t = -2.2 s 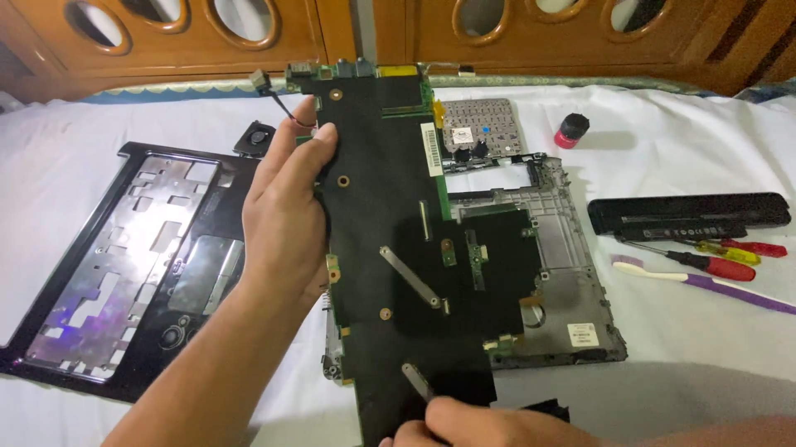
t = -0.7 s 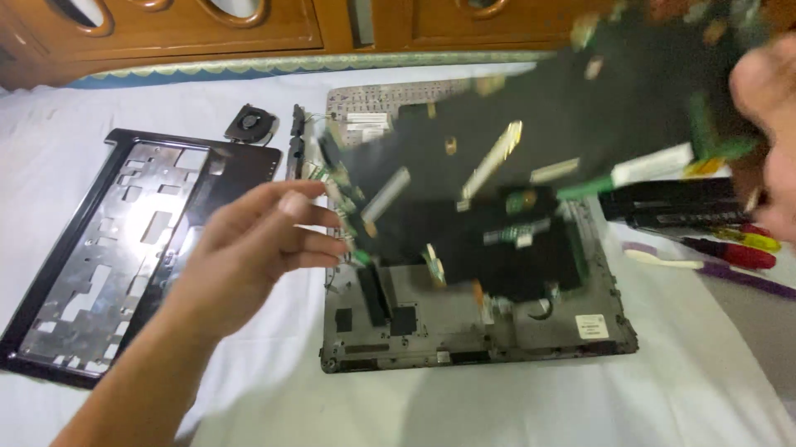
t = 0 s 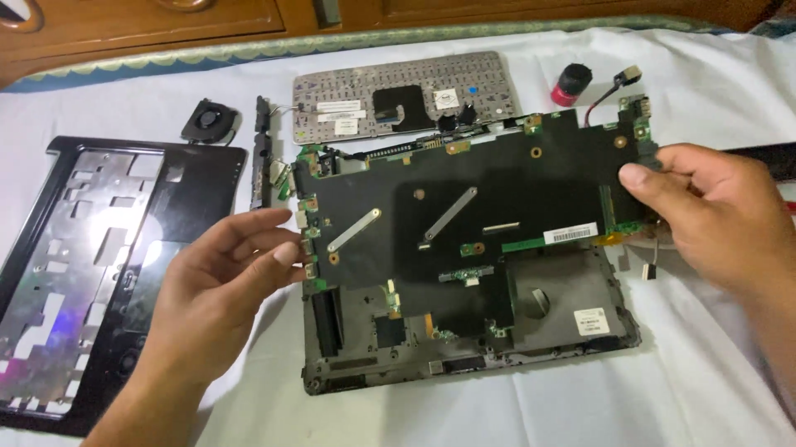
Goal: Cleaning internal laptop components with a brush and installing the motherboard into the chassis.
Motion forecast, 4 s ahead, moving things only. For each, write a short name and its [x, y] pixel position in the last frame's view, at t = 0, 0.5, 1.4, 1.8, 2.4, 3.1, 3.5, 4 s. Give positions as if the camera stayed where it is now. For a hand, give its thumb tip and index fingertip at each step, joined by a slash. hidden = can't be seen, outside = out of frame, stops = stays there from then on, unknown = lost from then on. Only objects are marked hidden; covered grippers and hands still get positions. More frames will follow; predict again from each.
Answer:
black laptop motherboard: [466, 217] [452, 244] [446, 253] [442, 253] [446, 249] stops
left hand: [287, 255]/[291, 220] [293, 262]/[290, 227] [297, 286]/[292, 233] [300, 278]/[291, 231] [301, 273]/[288, 235] [302, 279]/[288, 232] [308, 279]/[298, 235] [313, 276]/[302, 244]
right hand: [630, 168]/[679, 211] [599, 199]/[655, 236] [584, 214]/[616, 234] [578, 214]/[606, 228] [581, 251]/[608, 208] [584, 239]/[612, 191] [579, 241]/[608, 195] [578, 246]/[607, 199]

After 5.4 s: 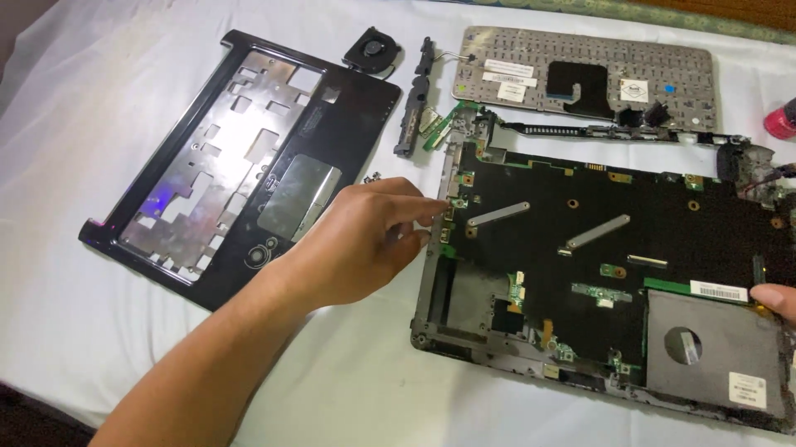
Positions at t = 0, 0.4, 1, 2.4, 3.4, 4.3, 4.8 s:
black laptop motherboard: [603, 242] [603, 242] [585, 246] [572, 246] [558, 245] stops
left hand: [411, 230]/[449, 210] [418, 233]/[450, 208] [428, 221]/[441, 205] [426, 244]/[433, 198] stops

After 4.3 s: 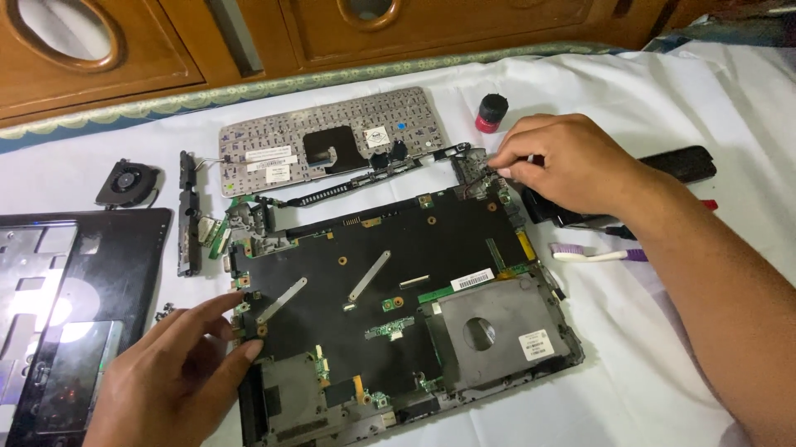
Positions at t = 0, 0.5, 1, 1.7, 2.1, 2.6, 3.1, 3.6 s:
left hand: [251, 351]/[240, 301] [250, 349]/[244, 300] [252, 352]/[246, 299] outside/[343, 360] outside/[352, 360] [279, 415]/[303, 334] [229, 372]/[261, 322] [263, 397]/[299, 355]
right hand: [509, 168]/[492, 166] [515, 176]/[492, 170] [493, 163]/[487, 162] [498, 160]/[500, 159] [509, 151]/[506, 149] [446, 314]/[405, 242] [446, 313]/[406, 250] [445, 315]/[405, 253]

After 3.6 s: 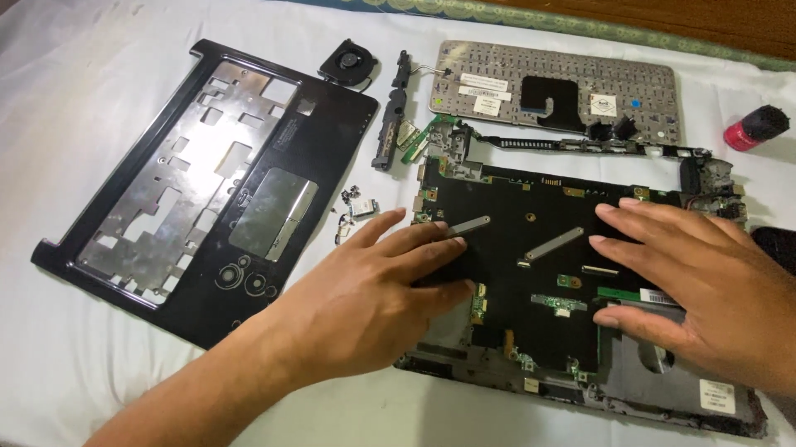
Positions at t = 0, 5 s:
black laptop motherboard: [565, 256] [518, 237]
left hand: [432, 308]/[472, 288] [329, 193]/[323, 207]

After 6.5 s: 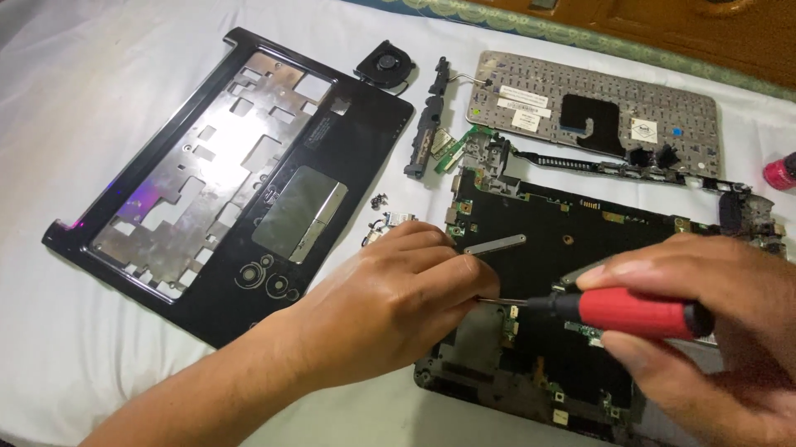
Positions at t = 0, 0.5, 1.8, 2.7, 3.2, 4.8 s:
red and black screwdriver: [597, 308] [586, 300] [524, 205] [495, 166] [477, 177] [682, 341]
left hand: [485, 296]/[486, 290] [474, 278]/[482, 267] [425, 269]/[483, 194] [485, 355]/[501, 314] [484, 351]/[499, 314] [481, 277]/[480, 283]
right hand: [609, 347]/[622, 271] [620, 328]/[637, 247] [529, 229]/[531, 166] [484, 177]/[455, 118] [478, 185]/[443, 136] [695, 391]/[725, 329]

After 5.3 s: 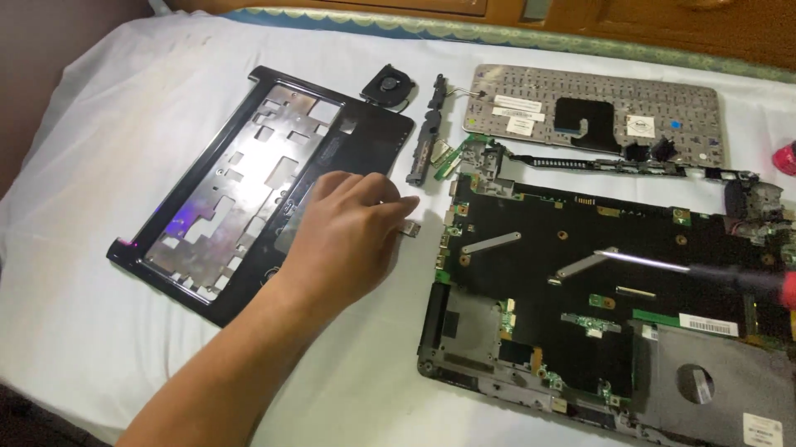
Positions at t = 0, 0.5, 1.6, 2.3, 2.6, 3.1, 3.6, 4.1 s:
red and black screwdriver: [664, 325] [667, 328] [522, 424] stops
long black speaker bar: [428, 130] [428, 130] [449, 134] [481, 120] [501, 143] [520, 159] [525, 165] [517, 186]
left hand: [401, 220]/[421, 203] [393, 208]/[412, 186] [422, 174]/[401, 188] [439, 176]/[432, 162] [452, 194]/[450, 177] [462, 205]/[460, 188] [461, 209]/[456, 191] [458, 216]/[459, 193]

